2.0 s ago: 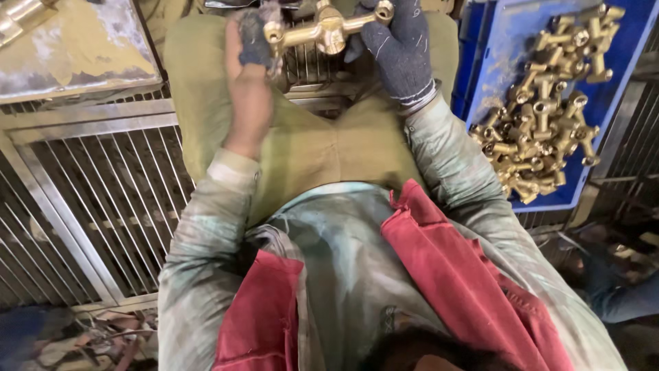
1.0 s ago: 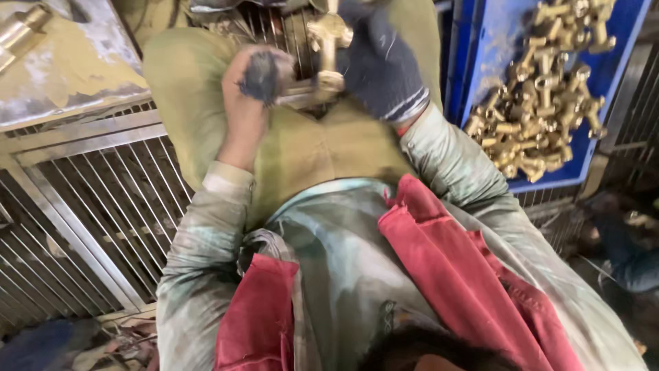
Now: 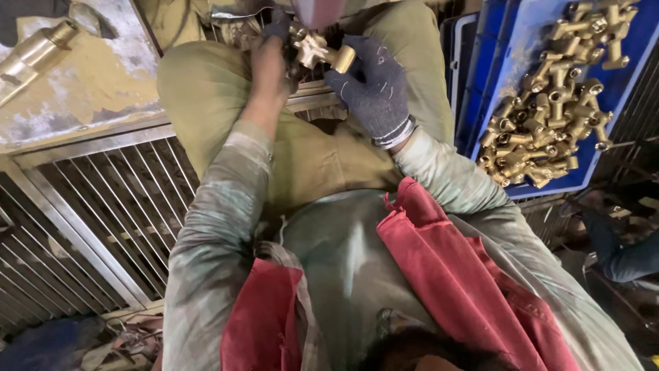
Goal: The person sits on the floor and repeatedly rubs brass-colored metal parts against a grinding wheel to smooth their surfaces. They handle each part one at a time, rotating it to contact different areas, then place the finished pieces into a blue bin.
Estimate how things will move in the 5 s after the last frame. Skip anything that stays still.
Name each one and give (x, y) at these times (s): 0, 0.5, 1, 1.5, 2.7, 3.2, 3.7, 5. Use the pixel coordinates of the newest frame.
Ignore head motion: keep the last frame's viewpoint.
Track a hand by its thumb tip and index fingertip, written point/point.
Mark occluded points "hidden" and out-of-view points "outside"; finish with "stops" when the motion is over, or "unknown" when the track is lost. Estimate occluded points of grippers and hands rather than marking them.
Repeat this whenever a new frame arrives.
brass faucet body: (312, 49) (307, 44) (305, 31) (302, 36) (293, 49) (293, 46) (297, 39) (298, 36)
left hand: (281, 29)/(287, 19) (270, 45)/(270, 37) (264, 55)/(252, 11) (264, 56)/(258, 15) (283, 98)/(260, 59) (264, 63)/(249, 41) (259, 59)/(247, 37) (246, 29)/(253, 33)
right hand: (334, 75)/(348, 43) (344, 42)/(345, 37) (353, 38)/(349, 7) (348, 42)/(342, 14) unknown

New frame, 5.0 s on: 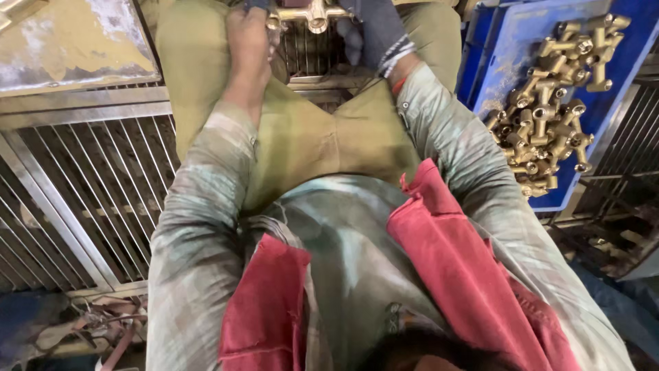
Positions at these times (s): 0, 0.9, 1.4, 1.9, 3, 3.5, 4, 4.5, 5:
brass faucet body: (316, 13) (335, 26) (309, 33) (317, 19) hidden hidden hidden hidden hidden
brass faucet body: hidden hidden hidden hidden hidden hidden (518, 39) (366, 83) (390, 75)
left hand: (262, 1)/(269, 7) (296, 48)/(307, 15) (281, 36)/(281, 16) (277, 24)/(283, 4) (181, 56)/(178, 44) (171, 61)/(176, 61) (288, 55)/(286, 32) (339, 113)/(334, 84) (361, 131)/(351, 92)
right hand: outside/(344, 5) (351, 47)/(360, 17) (325, 22)/(325, 28) (338, 11)/(335, 49) (545, 72)/(541, 75) (486, 72)/(487, 70) (579, 58)/(573, 63) (415, 102)/(397, 67) (401, 90)/(382, 70)

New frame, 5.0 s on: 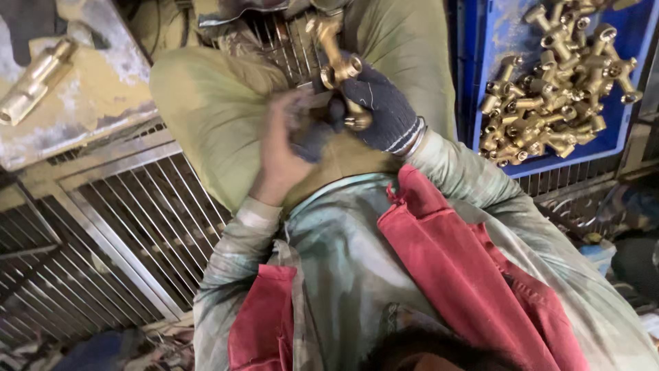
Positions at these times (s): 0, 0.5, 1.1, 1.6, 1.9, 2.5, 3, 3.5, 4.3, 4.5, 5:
brass faucet body: (341, 70) (309, 97) (309, 69) (286, 33) (287, 36) (291, 37) (272, 39) (269, 35) (293, 15) (285, 24) (273, 19)
left hand: (328, 131)/(304, 96) (273, 100)/(273, 86) (276, 97)/(283, 57) (263, 48)/(262, 31) (266, 57)/(263, 36) (261, 78)/(269, 58) (221, 46)/(236, 42) (228, 46)/(229, 36) (254, 41)/(242, 20) (242, 38)/(251, 28) (273, 6)/(289, 13)
right hand: (352, 83)/(335, 66) (346, 101)/(335, 51) (325, 87)/(321, 50) (292, 33)/(283, 8) (291, 24)/(292, 30) (308, 62)/(302, 37) (316, 15)/(315, 13) (307, 0)/(301, 13) outside outside (266, 26)/(272, 9)

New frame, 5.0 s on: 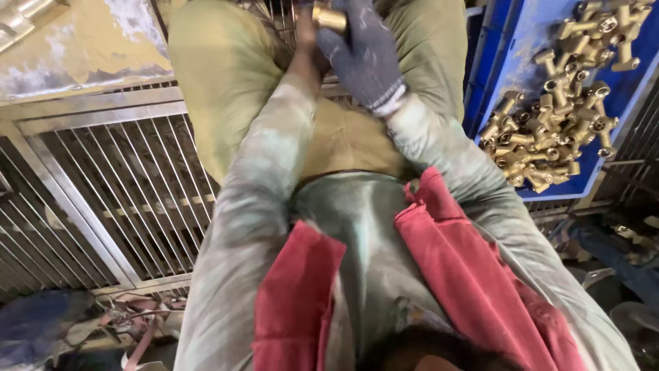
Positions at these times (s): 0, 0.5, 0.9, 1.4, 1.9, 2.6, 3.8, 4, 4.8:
brass faucet body: (317, 14) (315, 19) (310, 19) (326, 23) (323, 9) (299, 32) (324, 19) (332, 8) (392, 92)
left hand: outside/(325, 7) (267, 32)/(278, 29) (262, 15)/(265, 2) (266, 19)/outside (266, 15)/outside (243, 18)/(250, 16) (271, 28)/(282, 23) (278, 6)/(289, 9) (332, 64)/(340, 52)
right hand: (326, 29)/(336, 13) outside/(353, 11) outside/(349, 10) (364, 17)/(359, 19) (354, 1)/(353, 3) (369, 21)/(349, 27) (359, 8)/(357, 14) (348, 14)/(356, 18) (456, 50)/(413, 32)

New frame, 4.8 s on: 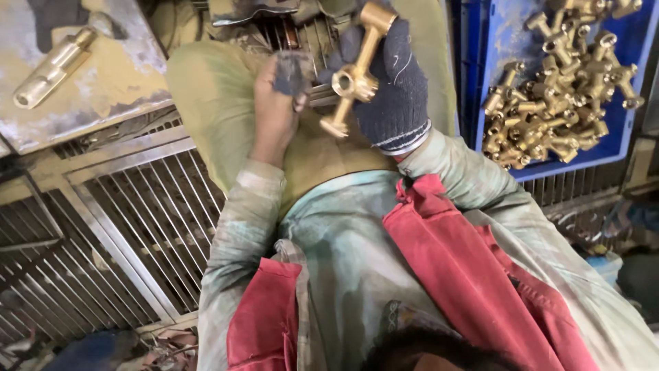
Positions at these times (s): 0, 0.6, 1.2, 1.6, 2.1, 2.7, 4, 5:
brass faucet body: (353, 80) (276, 25) (287, 36) (305, 27) (297, 25) (266, 31) (297, 33) (287, 39)
left hand: (301, 69)/(306, 56) (230, 27)/(237, 23) (269, 58)/(256, 36) (266, 50)/(253, 32) (272, 13)/(287, 9) (224, 38)/(220, 21) (267, 39)/(277, 38) (264, 54)/(271, 25)
right hand: (403, 25)/(360, 19) (323, 3)/(321, 12) (306, 5)/(294, 15) outside/(338, 18) (298, 28)/(301, 23) (313, 3)/(305, 17) (308, 42)/(310, 20) (295, 53)/(279, 15)

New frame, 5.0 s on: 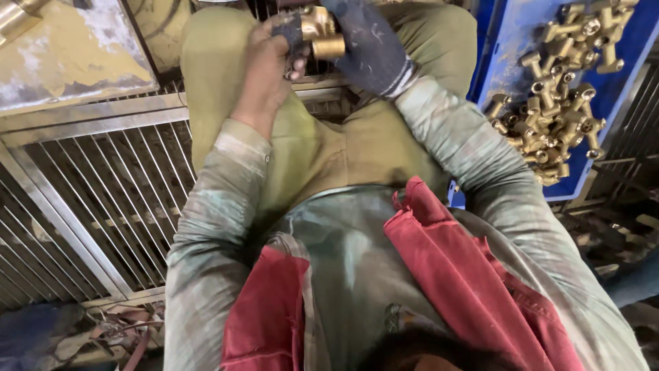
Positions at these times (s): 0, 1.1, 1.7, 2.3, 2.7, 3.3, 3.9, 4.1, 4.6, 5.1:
brass faucet body: (319, 31) (315, 27) (314, 24) (317, 23) (316, 40) (326, 47) (325, 20) (315, 21) (316, 20) (319, 18)
left hand: (290, 41)/(302, 13) (288, 39)/(294, 18) (289, 39)/(294, 19) (290, 37)/(297, 19) (288, 50)/(288, 26) (260, 71)/(266, 45) (271, 45)/outside (263, 45)/outside (263, 24)/(269, 14) (263, 40)/outside
right hand: (326, 47)/(321, 5) (318, 45)/(318, 6) (334, 38)/(336, 37) (332, 29)/(329, 9) (328, 30)/(332, 28) (351, 58)/(349, 31) (348, 33)/(350, 16) (338, 33)/(339, 28) (338, 8)/(340, 30) (341, 21)/(346, 6)

